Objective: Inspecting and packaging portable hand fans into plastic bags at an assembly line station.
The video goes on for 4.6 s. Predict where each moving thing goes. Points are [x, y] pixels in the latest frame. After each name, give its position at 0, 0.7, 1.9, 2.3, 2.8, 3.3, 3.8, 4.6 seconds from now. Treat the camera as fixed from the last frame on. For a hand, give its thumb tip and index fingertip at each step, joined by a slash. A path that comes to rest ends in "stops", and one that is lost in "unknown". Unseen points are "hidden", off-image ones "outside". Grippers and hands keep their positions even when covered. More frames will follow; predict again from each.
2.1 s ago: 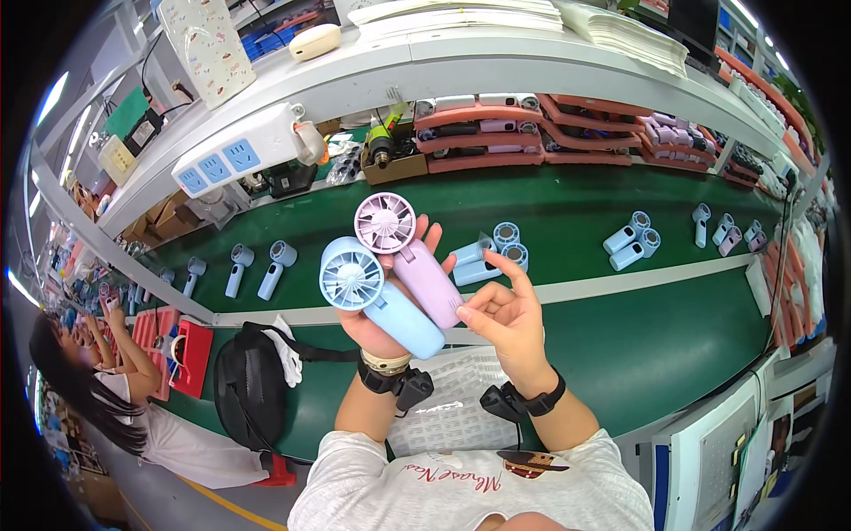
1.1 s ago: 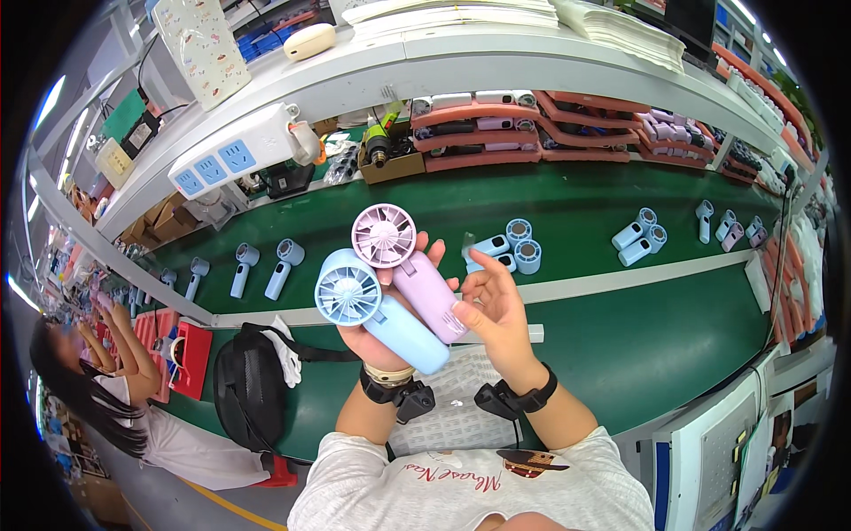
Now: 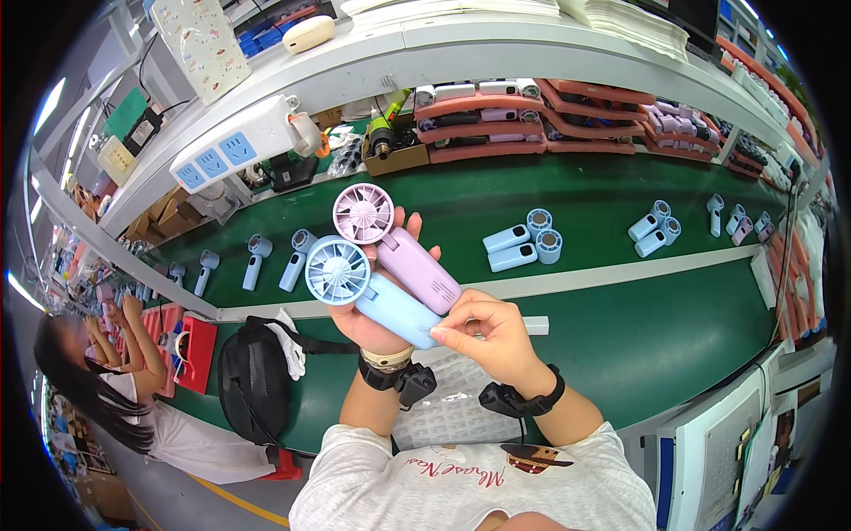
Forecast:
pink hand fan: [396, 247] [416, 249] [425, 251] stops
light blue hand fan: [372, 293] [386, 291] [436, 267] stops
sheet of printed labels: [455, 393] [455, 393] [450, 388] [446, 392] [435, 393] [424, 383] [429, 378] [430, 374]
left hand: [333, 283]/[372, 255] [352, 281]/[397, 249] [422, 380]/[419, 356] [443, 410]/[438, 388] [433, 386]/[429, 375] [425, 378]/[420, 364] [422, 375]/[418, 371] [416, 371]/[413, 370]
right hand: [437, 337]/[438, 332] [450, 306]/[475, 312] [486, 337]/[485, 311] [501, 399]/[496, 378] [483, 373]/[488, 370] [475, 365]/[482, 368] [472, 363]/[478, 365] [475, 356]/[478, 357]

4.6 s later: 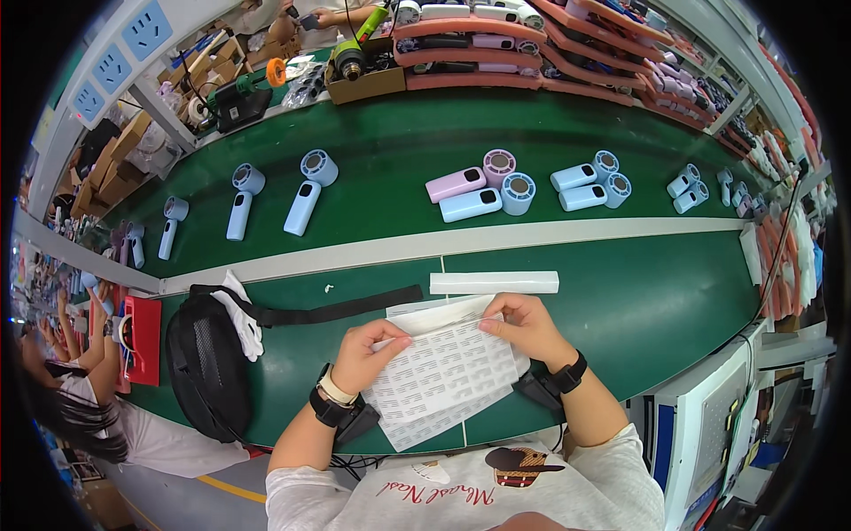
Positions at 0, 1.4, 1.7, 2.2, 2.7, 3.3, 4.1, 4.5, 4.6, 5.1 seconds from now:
sheet of printed labels: [445, 358] [446, 358] [448, 358] [443, 353] [432, 352] [425, 348] [413, 354] [409, 353] [407, 347] [423, 338]
left hand: [407, 343]/[403, 342] [414, 349]/[406, 342] [409, 350]/[407, 334] [410, 340]/[405, 327] [394, 333]/[388, 321] [381, 337]/[376, 337] [390, 354]/[388, 348] [379, 343]/[375, 339] [371, 336]/[367, 333] [374, 315]/[372, 313]
right hand: [482, 322]/[484, 322] [479, 329]/[487, 329] [479, 326]/[488, 328] [475, 320]/[485, 322] [472, 321]/[479, 321] [463, 333]/[472, 331] [434, 353]/[444, 344] [431, 345]/[440, 339] [432, 339]/[441, 333] [480, 320]/[484, 312]

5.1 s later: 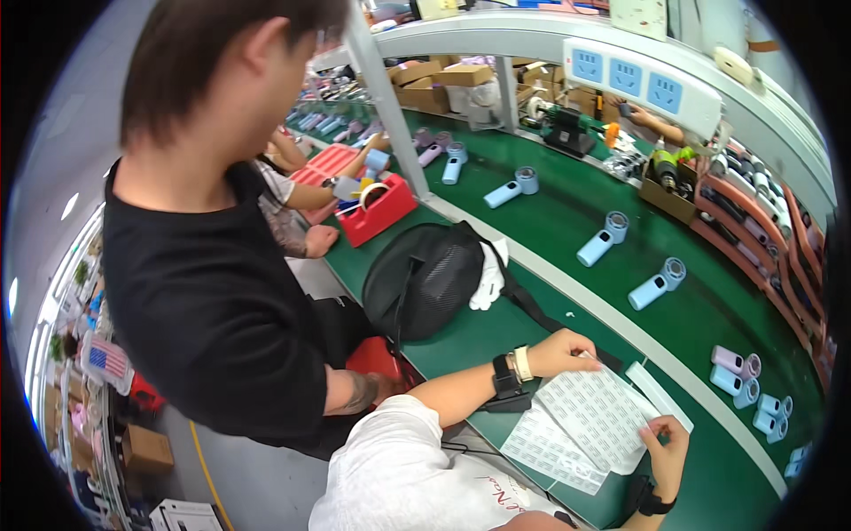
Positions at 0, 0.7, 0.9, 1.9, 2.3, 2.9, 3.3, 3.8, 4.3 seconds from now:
light blue hand fan: [604, 239] [604, 239] [604, 239] [644, 259] [674, 290] [680, 281] stops
light blue hand fan: [657, 284] [657, 284] [657, 284] [657, 284] [696, 320] [679, 301] [667, 306] [669, 306] [674, 292]
sheet of printed labels: [594, 414] [591, 421] [591, 420] [576, 428] stops
left hand: [593, 367]/[588, 366] [579, 377]/[572, 377] [578, 377]/[574, 377] [660, 291]/[640, 264] [675, 318]/[669, 300] [625, 278]/[657, 266] [614, 304]/[641, 279] [612, 313]/[656, 278] [636, 320]/[677, 289]
right hand: [644, 433]/[651, 430] [639, 434]/[647, 419] [633, 440]/[641, 420] [655, 414]/[662, 396] [660, 413]/[664, 397] [672, 366]/[692, 335] [667, 358]/[689, 328] [667, 360]/[690, 332] [676, 353]/[706, 335]

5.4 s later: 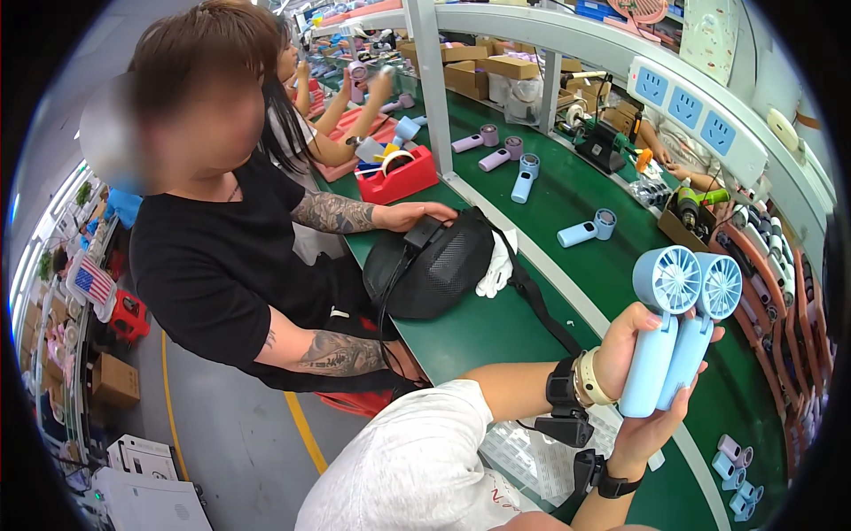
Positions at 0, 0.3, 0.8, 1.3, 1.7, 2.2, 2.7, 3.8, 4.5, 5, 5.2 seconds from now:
light blue hand fan: [697, 327] [699, 327] [702, 326] [720, 312] [717, 312] [695, 299] [659, 303] [702, 366] stops
light blue hand fan: [658, 332] [658, 332] [661, 327] [678, 315] [680, 319] [660, 317] [643, 298] [695, 382] stops
white folded paper strip: [666, 448] [666, 448] [666, 448] [666, 448] [666, 448] [666, 448] [666, 448] [666, 448] [654, 378] [643, 390] [646, 405]
left hand: [658, 316]/[693, 311] [659, 316]/[694, 311] [649, 315]/[692, 310] [628, 293]/[664, 278] [637, 306]/[663, 290] [642, 316]/[686, 295] [645, 279]/[657, 288] [627, 407]/[648, 390] [641, 363]/[655, 362] [648, 371]/[659, 373] [637, 396]/[647, 381]
right hand: [693, 391]/[694, 356] [694, 392]/[694, 354] [688, 393]/[693, 356] [638, 385]/[635, 383] [630, 385]/[630, 384] [656, 376]/[661, 387] [663, 381]/[670, 390] [726, 468]/[739, 473] [659, 407]/[675, 392] [663, 403]/[676, 390] [673, 417]/[677, 407]

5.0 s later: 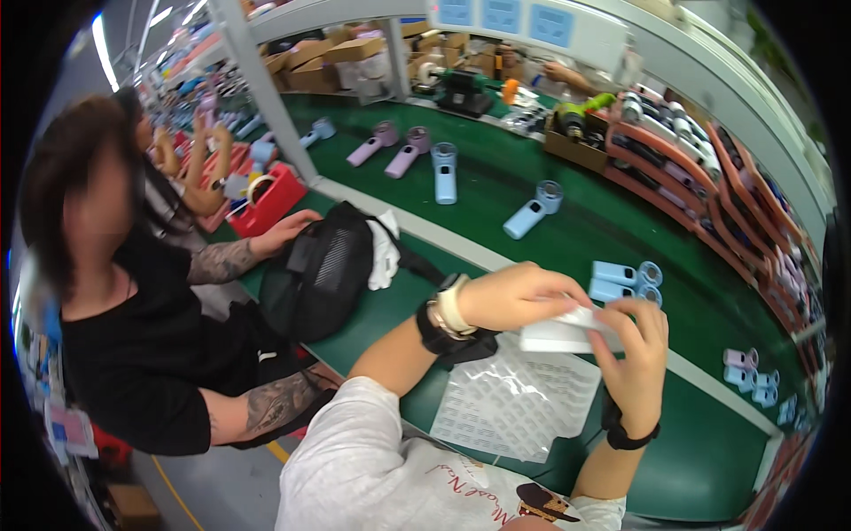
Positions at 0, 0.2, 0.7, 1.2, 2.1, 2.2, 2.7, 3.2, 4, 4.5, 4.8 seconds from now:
light blue hand fan: [533, 210] [533, 210] [533, 210] [533, 210] [533, 210] [533, 210] [533, 210] [533, 210] [557, 234] [483, 247] [490, 253]
light blue hand fan: [444, 173] [444, 173] [444, 173] [444, 173] [444, 173] [444, 173] [444, 173] [477, 177] [608, 249] [555, 224] [561, 223]
sheet of printed labels: [525, 392] [525, 392] [525, 392] [522, 395] [515, 376] [513, 375] [508, 384] stops
white folded paper strip: [569, 332] [583, 342] [657, 403] [671, 405] stops
left hand: [568, 309]/[584, 305] [568, 337]/[576, 315] [545, 360]/[553, 329] [510, 382]/[518, 358] [502, 344]/[499, 343] [503, 346]/[502, 344] [496, 337]/[503, 320] [508, 198]/[483, 179] [571, 221]/[590, 230] [448, 204]/[515, 216] [445, 205]/[522, 219]
right hand: [601, 334]/[609, 319] [621, 341]/[622, 330] [669, 408]/[677, 390] [570, 394]/[574, 374] [549, 365]/[553, 357] [542, 359]/[542, 345] [555, 390]/[554, 355] [603, 398]/[620, 357] [606, 359]/[626, 314] [565, 316]/[597, 260] [571, 313]/[605, 259]

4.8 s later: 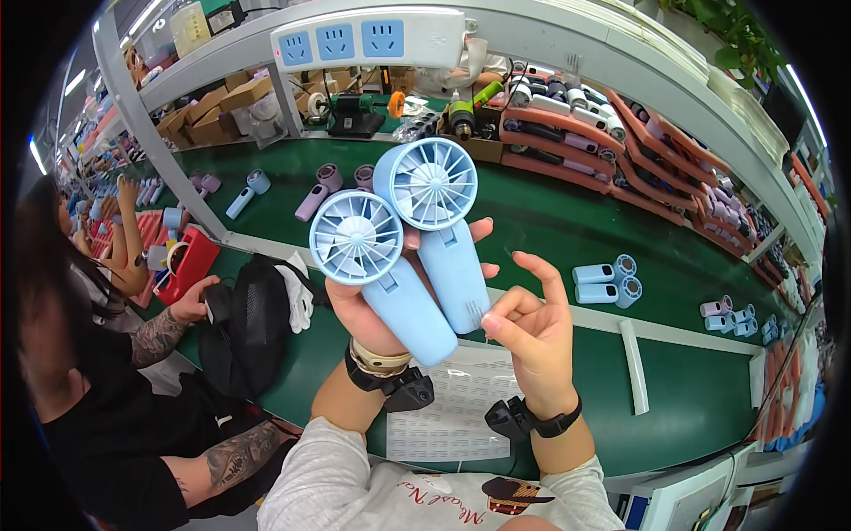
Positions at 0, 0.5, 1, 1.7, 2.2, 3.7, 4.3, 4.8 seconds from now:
light blue hand fan: [391, 283] [401, 293] [393, 272] [380, 270] [389, 271] [508, 271] [530, 268] [515, 271]
light blue hand fan: [445, 239] [453, 247] [424, 238] [419, 229] [435, 231] [506, 247] [528, 244] [511, 250]
left hand: [330, 251]/[408, 244] [327, 271]/[419, 262] [366, 243]/[440, 222] [355, 249]/[427, 223] [337, 251]/[433, 238] [518, 269]/[528, 248] [529, 273]/[530, 249] [462, 371]/[466, 345]
right hand: [487, 319]/[513, 255] [481, 312]/[518, 260] [501, 309]/[509, 298] [467, 326]/[471, 327] [461, 328]/[462, 328] [531, 324]/[536, 293] [547, 325]/[555, 291] [530, 328]/[530, 293]

